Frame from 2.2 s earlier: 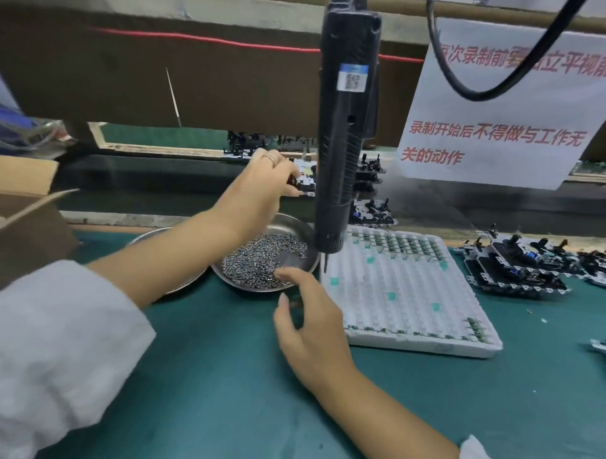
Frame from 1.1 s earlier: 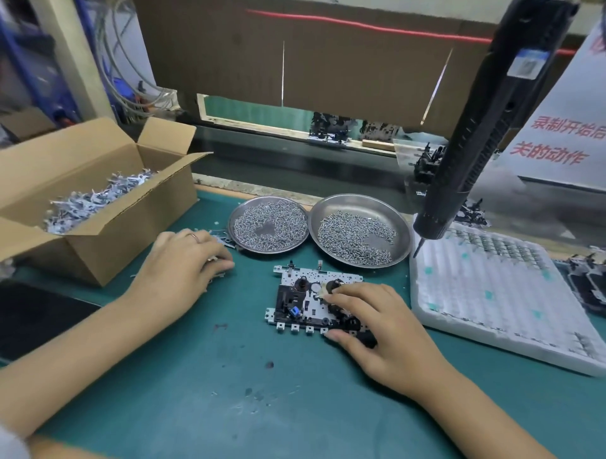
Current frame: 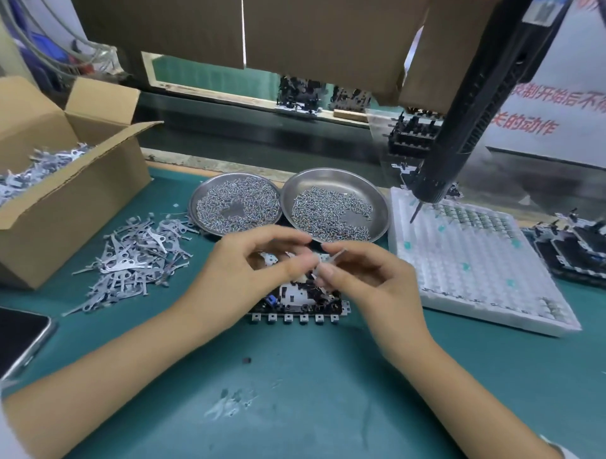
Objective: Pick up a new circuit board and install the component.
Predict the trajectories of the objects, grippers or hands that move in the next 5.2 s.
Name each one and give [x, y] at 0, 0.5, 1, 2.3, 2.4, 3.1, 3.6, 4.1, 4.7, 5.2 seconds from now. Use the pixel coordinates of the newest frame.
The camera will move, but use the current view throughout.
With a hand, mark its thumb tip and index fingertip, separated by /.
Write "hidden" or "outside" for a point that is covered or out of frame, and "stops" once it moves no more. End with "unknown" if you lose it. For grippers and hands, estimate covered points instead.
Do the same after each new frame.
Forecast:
flat silver metal lever: [327, 262] [316, 261] [300, 270] [294, 298] [295, 298] [302, 294] stops
left hand: [318, 259]/[316, 237] [311, 264]/[315, 258] [300, 256]/[302, 247] [293, 294]/[296, 283] [292, 296]/[296, 284] [301, 296]/[307, 280] [303, 294]/[307, 276] [302, 296]/[310, 279] [304, 298]/[306, 280] [302, 294]/[304, 278]
right hand: [318, 269]/[321, 251] [326, 275]/[323, 268] [302, 288]/[309, 268] [301, 311]/[298, 298] [300, 308]/[299, 299] [317, 296]/[316, 298] [318, 297]/[317, 299] [317, 295]/[317, 298] [313, 300]/[312, 296] [315, 296]/[316, 296]

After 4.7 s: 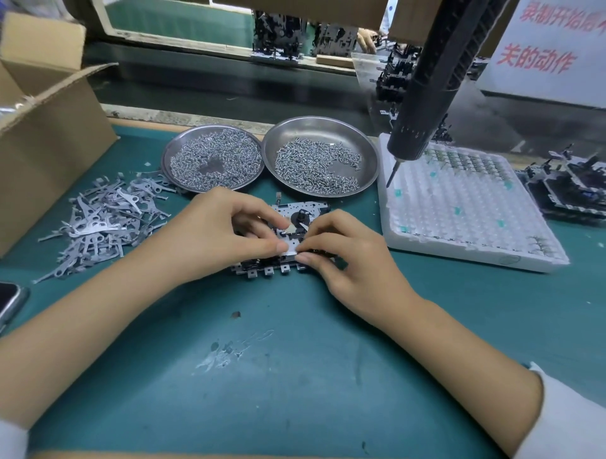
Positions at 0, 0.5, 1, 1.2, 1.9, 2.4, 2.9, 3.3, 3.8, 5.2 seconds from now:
black and silver circuit board: [284, 238] [284, 238] [287, 239] [287, 239] [285, 240] [284, 241] [283, 241] [287, 242] [289, 239] [295, 228]
flat silver metal lever: [292, 246] [290, 246] [291, 246] [291, 247] [292, 246] [290, 245] [289, 245] [307, 231] [313, 234] [312, 230]
left hand: [291, 249]/[293, 231] [289, 246]/[290, 230] [286, 248]/[296, 232] [289, 248]/[296, 231] [295, 247]/[293, 224] [293, 250]/[297, 230] [291, 249]/[296, 224] [290, 255]/[294, 224] [236, 174]/[233, 163] [218, 161]/[224, 154]
right hand: [302, 252]/[300, 249] [303, 247]/[304, 248] [304, 248]/[306, 250] [303, 246]/[301, 246] [305, 252]/[291, 231] [311, 253]/[305, 250] [306, 250]/[301, 248] [322, 216]/[313, 223] [326, 211]/[317, 215] [341, 168]/[333, 169]

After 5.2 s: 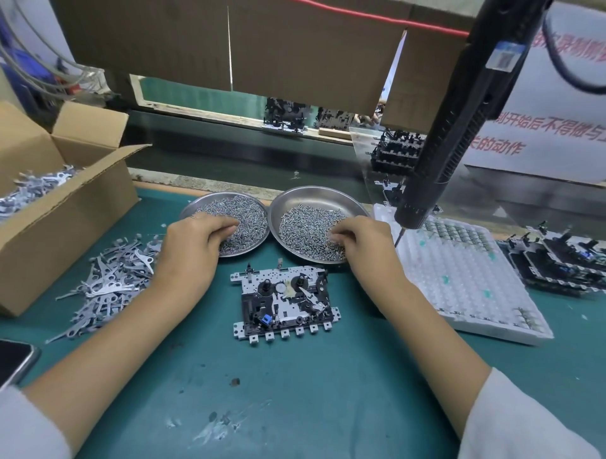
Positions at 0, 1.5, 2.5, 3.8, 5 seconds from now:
small green component: hidden hidden [425, 247] [327, 267] [326, 273]
tiny silver screw: [333, 237] [323, 246] [300, 235] [322, 263] [324, 273]
left hand: [229, 227]/[234, 220] [317, 255]/[314, 238] [298, 242]/[304, 226] [319, 271]/[325, 252] [329, 276]/[327, 253]
right hand: [339, 235]/[331, 235] [330, 249]/[330, 235] [441, 234]/[422, 237] [331, 277]/[328, 257] [325, 276]/[320, 258]

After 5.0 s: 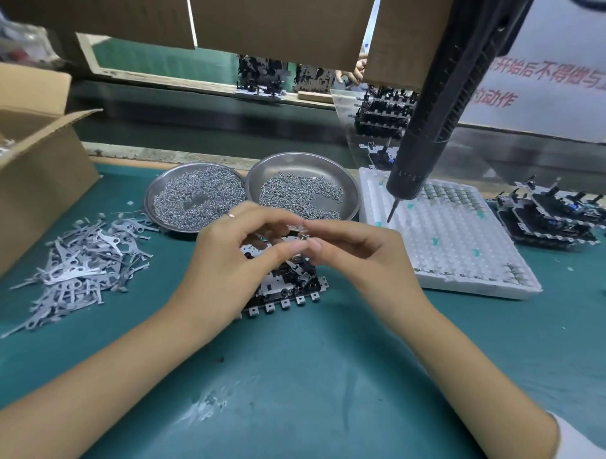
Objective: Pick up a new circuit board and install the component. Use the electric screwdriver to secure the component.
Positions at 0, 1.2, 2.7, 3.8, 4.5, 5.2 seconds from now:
black and silver circuit board: [282, 278] [266, 277] [266, 274] [269, 274] [276, 274] [274, 298]
black electric screwdriver: [456, 68] [456, 68] [339, 123] [346, 125] [362, 120] [452, 47]
small green component: [309, 240] [271, 292] [275, 291] [275, 293] [275, 289] hidden
tiny silver screw: [307, 240] [269, 290] [273, 290] [271, 291] hidden hidden
left hand: [312, 243]/[308, 218] [274, 300]/[276, 268] [279, 299]/[276, 281] [278, 298]/[277, 281] [278, 296]/[282, 274] [208, 222]/[231, 215]
right hand: [309, 244]/[302, 225] [278, 293]/[268, 282] [277, 150]/[305, 152] [273, 160]/[301, 161] [287, 155]/[316, 157] [233, 358]/[242, 336]

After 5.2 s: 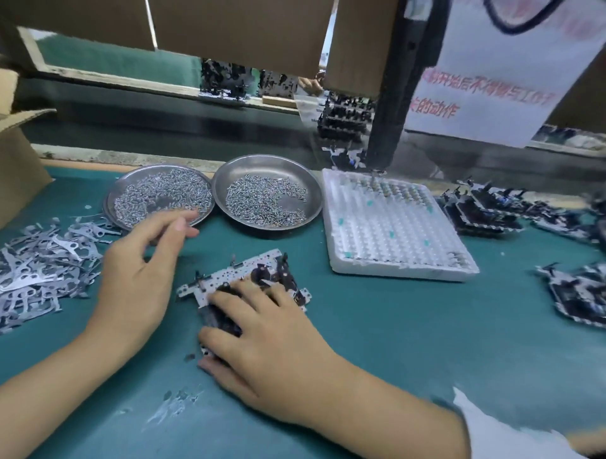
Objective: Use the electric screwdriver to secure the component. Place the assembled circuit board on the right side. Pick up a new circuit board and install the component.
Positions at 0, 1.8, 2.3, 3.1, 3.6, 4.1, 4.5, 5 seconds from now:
black and silver circuit board: [246, 295] [502, 294] stops
black and silver circuit board: [347, 159] [347, 159] [312, 166] [223, 184] [226, 274] stops
left hand: [178, 221]/[201, 213] [311, 130]/[313, 128] unknown
right hand: [207, 351]/[215, 332] [265, 242]/[254, 231] unknown

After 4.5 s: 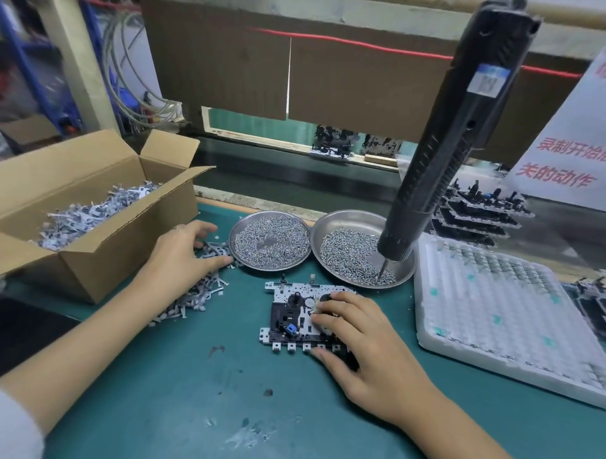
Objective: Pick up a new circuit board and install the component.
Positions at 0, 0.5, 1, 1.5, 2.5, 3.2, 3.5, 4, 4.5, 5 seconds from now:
flat silver metal lever: hidden [199, 238] [323, 299] [328, 306] [314, 326] [313, 327] [315, 326] [332, 316] stops
left hand: [233, 258]/[217, 225] [221, 251]/[205, 206] [336, 312]/[338, 274] [319, 307]/[324, 298] [313, 322]/[309, 323] [311, 327]/[308, 329] [315, 327]/[308, 330] [291, 254]/[296, 249] [277, 244]/[280, 241] [276, 245]/[280, 239]
right hand: [313, 344]/[312, 319] [313, 344]/[312, 320] [335, 305]/[317, 299] [333, 307]/[328, 301] [326, 327]/[317, 318] [329, 329]/[329, 332] [328, 323]/[325, 326] [336, 309]/[334, 313] stops

